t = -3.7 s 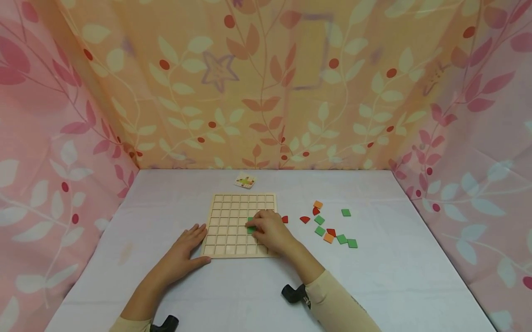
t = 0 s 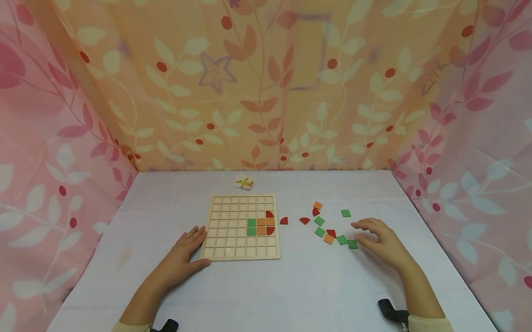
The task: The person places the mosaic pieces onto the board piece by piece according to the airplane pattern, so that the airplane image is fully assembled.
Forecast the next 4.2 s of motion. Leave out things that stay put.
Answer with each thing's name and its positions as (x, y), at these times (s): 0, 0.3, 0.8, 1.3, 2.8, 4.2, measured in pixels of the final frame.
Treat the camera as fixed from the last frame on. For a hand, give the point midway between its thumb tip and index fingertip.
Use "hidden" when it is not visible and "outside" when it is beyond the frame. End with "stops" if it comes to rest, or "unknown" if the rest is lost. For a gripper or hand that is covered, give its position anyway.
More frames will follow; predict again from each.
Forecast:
green square tile: (352, 244) (352, 244) (352, 244) (353, 244) (357, 239) (294, 209)
right hand: (353, 233) (355, 239) (354, 247) (352, 247) (357, 243) (292, 212)

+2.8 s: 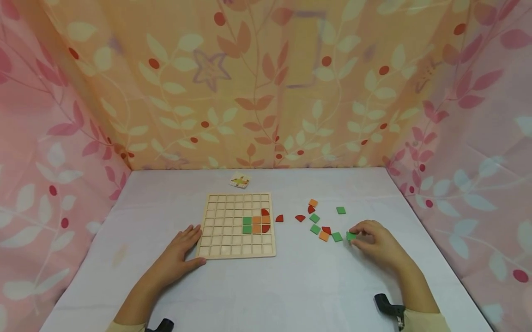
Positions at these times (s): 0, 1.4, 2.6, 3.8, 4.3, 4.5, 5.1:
green square tile: (352, 236) (290, 207) (241, 216) (238, 220) stops
right hand: (352, 240) (288, 210) (239, 217) (234, 221) stops

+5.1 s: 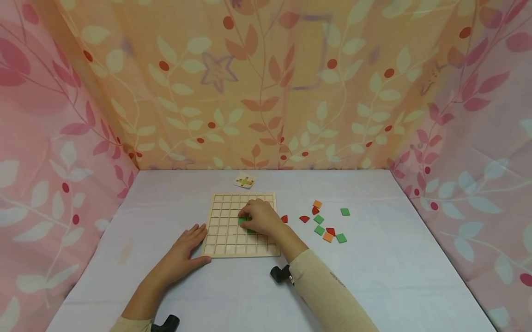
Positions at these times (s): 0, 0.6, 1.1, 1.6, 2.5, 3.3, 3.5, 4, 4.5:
right hand: (238, 222) (240, 216) (262, 210) (292, 211) (316, 211) (319, 219) stops

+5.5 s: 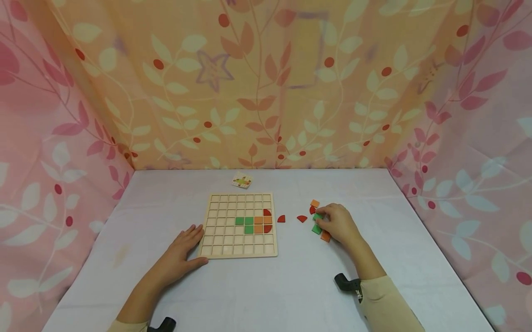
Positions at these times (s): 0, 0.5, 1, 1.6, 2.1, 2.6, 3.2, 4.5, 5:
green square tile: (317, 217) (313, 213) (300, 210) (274, 211) (255, 218) (242, 224) (238, 229) stops
right hand: (316, 217) (312, 214) (298, 211) (272, 213) (252, 220) (239, 225) (234, 229) stops

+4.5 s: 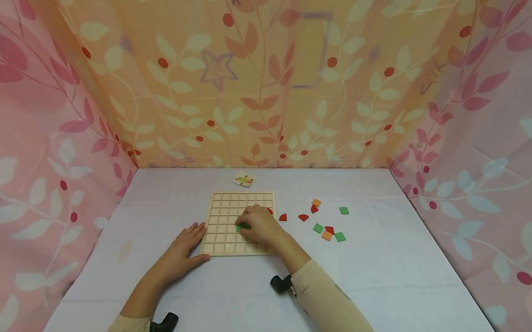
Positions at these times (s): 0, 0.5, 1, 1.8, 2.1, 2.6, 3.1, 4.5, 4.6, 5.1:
right hand: (236, 229) (237, 227) (257, 214) (308, 207) (317, 206) (336, 202) (343, 208) (344, 213) (344, 214) (341, 210)

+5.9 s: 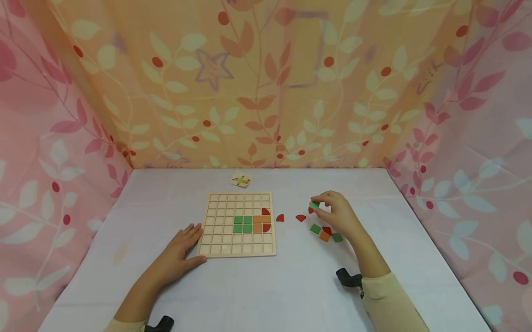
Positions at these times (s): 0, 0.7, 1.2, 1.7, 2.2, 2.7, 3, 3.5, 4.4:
green square tile: (314, 205) (279, 199) (255, 204) (238, 210) (231, 216) (228, 219) stops
right hand: (313, 205) (277, 200) (252, 204) (234, 211) (227, 216) (224, 219) (224, 220) (224, 221) (227, 217)

